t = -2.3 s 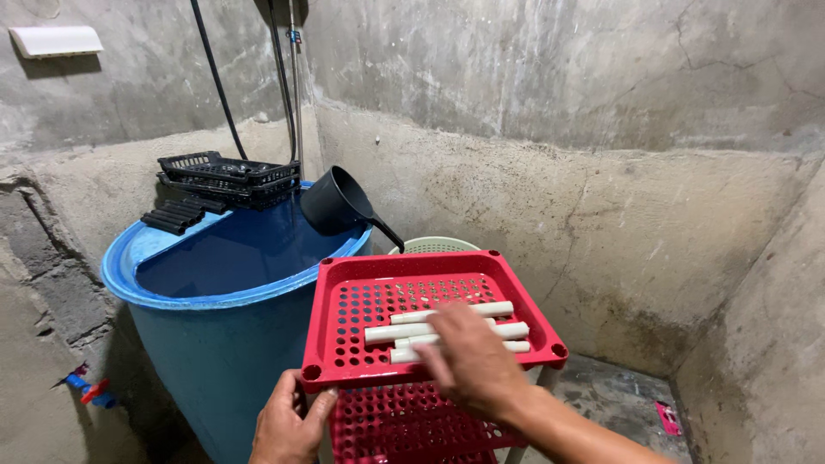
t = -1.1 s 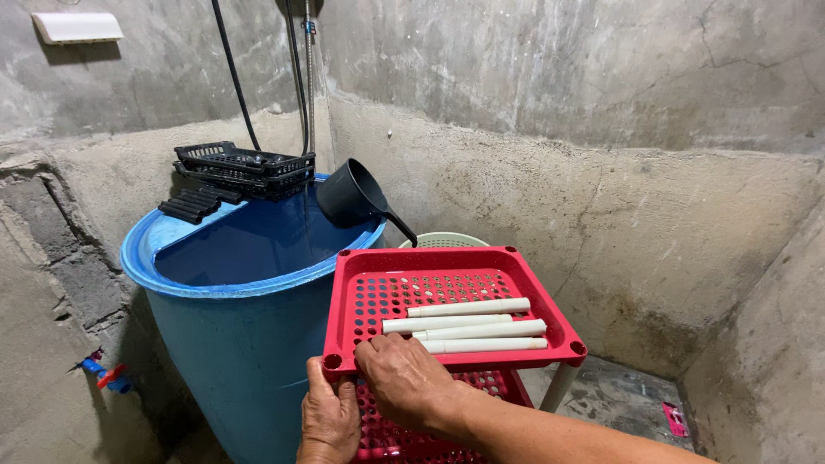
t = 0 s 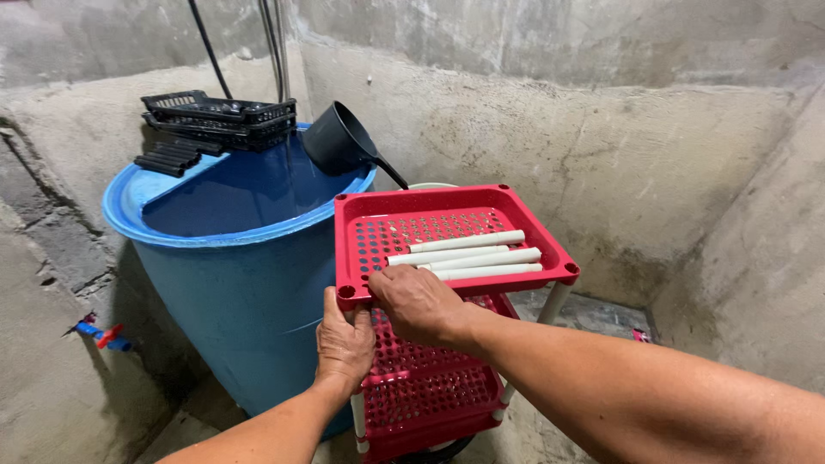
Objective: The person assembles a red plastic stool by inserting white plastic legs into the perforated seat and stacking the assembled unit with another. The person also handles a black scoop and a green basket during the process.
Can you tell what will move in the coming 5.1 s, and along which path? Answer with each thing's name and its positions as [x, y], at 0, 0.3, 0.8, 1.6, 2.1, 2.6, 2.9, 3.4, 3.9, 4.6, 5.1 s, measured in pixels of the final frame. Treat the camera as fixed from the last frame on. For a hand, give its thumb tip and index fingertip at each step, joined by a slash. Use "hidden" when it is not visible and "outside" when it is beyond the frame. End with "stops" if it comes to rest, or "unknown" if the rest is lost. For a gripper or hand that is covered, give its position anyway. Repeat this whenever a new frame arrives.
red perforated plastic tray: [445, 242] [445, 244] [451, 250] [453, 231] [458, 227] [462, 212] [466, 209] [468, 208] [459, 245] [447, 242] [433, 233]
left hand: [368, 295]/[350, 292] [368, 291]/[357, 295] [359, 318]/[339, 304] [549, 288]/[582, 243] [545, 280]/[560, 256] [559, 274]/[556, 255] [560, 274]/[558, 258] [558, 273]/[560, 254] [551, 267]/[534, 245] [523, 196]/[508, 188] [500, 166]/[479, 159]
right hand: [383, 298]/[385, 292] [379, 295]/[382, 288] [430, 305]/[442, 261] [549, 284]/[569, 256] [553, 275]/[556, 261] [554, 276]/[554, 265] [555, 276]/[556, 264] [555, 274]/[554, 266] [542, 282]/[535, 272] [537, 219]/[534, 219] [505, 206]/[505, 200]

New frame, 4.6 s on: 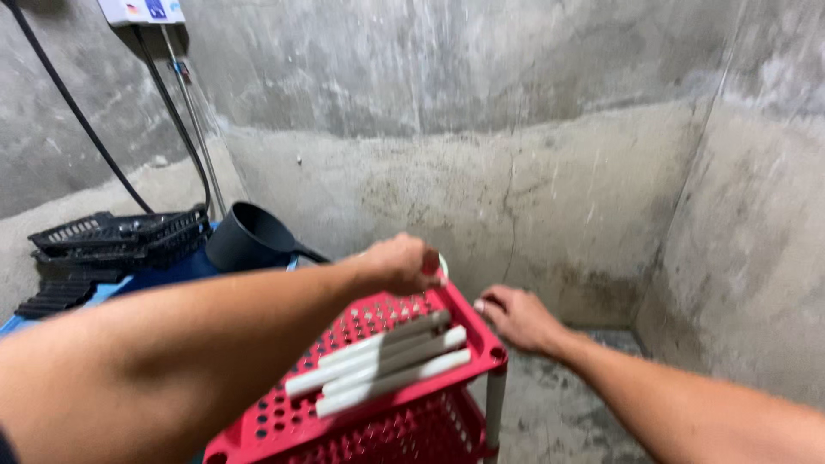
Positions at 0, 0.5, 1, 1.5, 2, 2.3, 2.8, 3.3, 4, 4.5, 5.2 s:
red perforated plastic tray: [358, 354] [362, 330] [357, 336] [360, 338] [362, 333] [357, 331] [340, 337] [370, 314] [357, 303] [343, 309] [322, 322]
bunch of white plastic legs: [380, 365] [380, 365] [380, 365] [380, 365] [380, 365] [380, 365] [380, 365] [380, 365] [380, 365] [380, 365] [340, 336]
left hand: [444, 280]/[432, 269] [430, 236]/[411, 229] [423, 260]/[394, 257] [411, 267]/[394, 267] [412, 262]/[394, 258] [421, 256]/[387, 258] [302, 269]/[275, 270] [273, 291]/[257, 282] [278, 312]/[236, 279] [236, 333]/[215, 342] [199, 367]/[184, 355]
right hand: [480, 296]/[482, 291] [450, 277]/[454, 266] [409, 283]/[409, 271] [397, 295]/[395, 286] [401, 294]/[401, 286] [417, 274]/[417, 282] [432, 263]/[421, 302] [435, 254]/[457, 261] [411, 278]/[436, 252] [426, 279]/[455, 293] [416, 287]/[432, 303]

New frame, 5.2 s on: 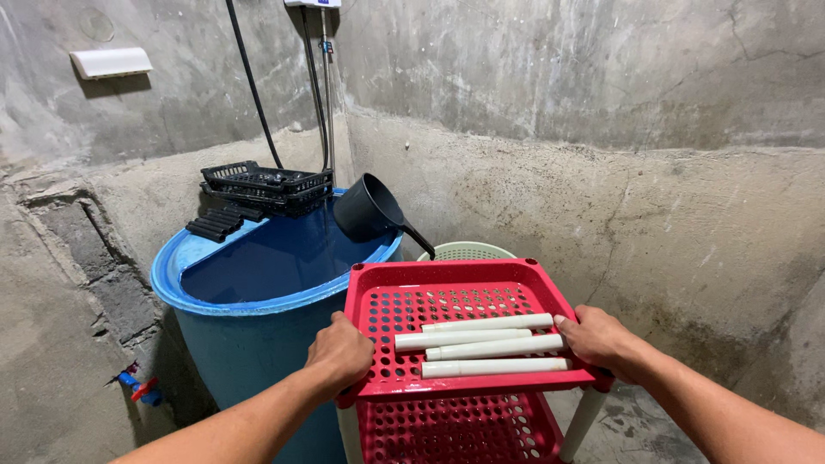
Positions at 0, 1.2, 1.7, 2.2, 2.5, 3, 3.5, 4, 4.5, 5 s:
red perforated plastic tray: [464, 327] [468, 317] [464, 318] [462, 315] [459, 316] [457, 312] [457, 322] [458, 315] stops
left hand: [359, 341]/[340, 327] [354, 340]/[351, 327] [359, 323]/[381, 341] [345, 327]/[375, 337] [341, 326]/[376, 335] [335, 325]/[375, 335] [310, 356]/[346, 358] [349, 406]/[340, 382] [349, 401]/[336, 371] [351, 392]/[339, 368]
right hand: [556, 315]/[566, 335] [564, 300]/[564, 317] [558, 301]/[560, 318] [558, 298]/[558, 314] [555, 300]/[555, 313] [553, 291]/[555, 306] [551, 302]/[554, 318] stops

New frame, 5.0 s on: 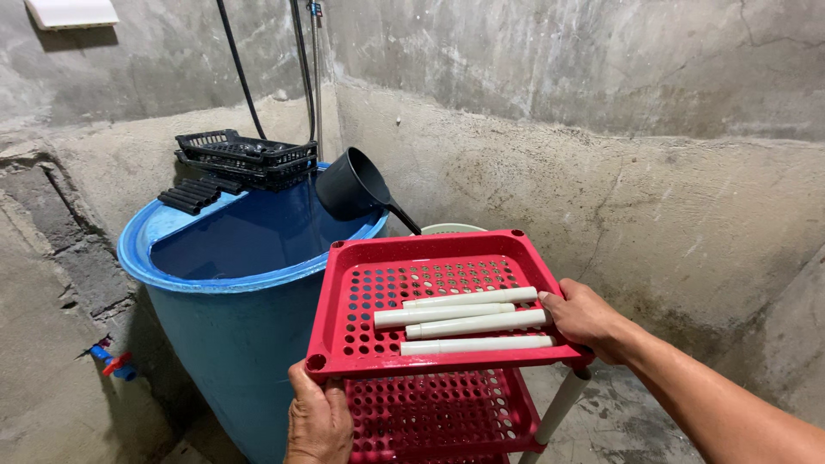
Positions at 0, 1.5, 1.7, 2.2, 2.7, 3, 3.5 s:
red perforated plastic tray: [442, 299] [454, 278] [438, 259] [308, 224] [223, 254] [216, 256] [215, 246]
bunch of white plastic legs: [464, 321] [476, 303] [462, 282] [343, 245] [248, 271] [236, 274] [232, 265]
left hand: [332, 377]/[321, 353] [357, 385]/[290, 295] [336, 327]/[296, 274] [177, 286]/[179, 277] [91, 317]/[89, 311] [92, 297]/[96, 291] [105, 275]/[110, 271]
right hand: [541, 291]/[544, 309] [555, 275]/[557, 293] [547, 257]/[547, 273] [429, 221]/[430, 231] [326, 235]/[335, 244] [310, 237]/[320, 247] [292, 237]/[308, 254]

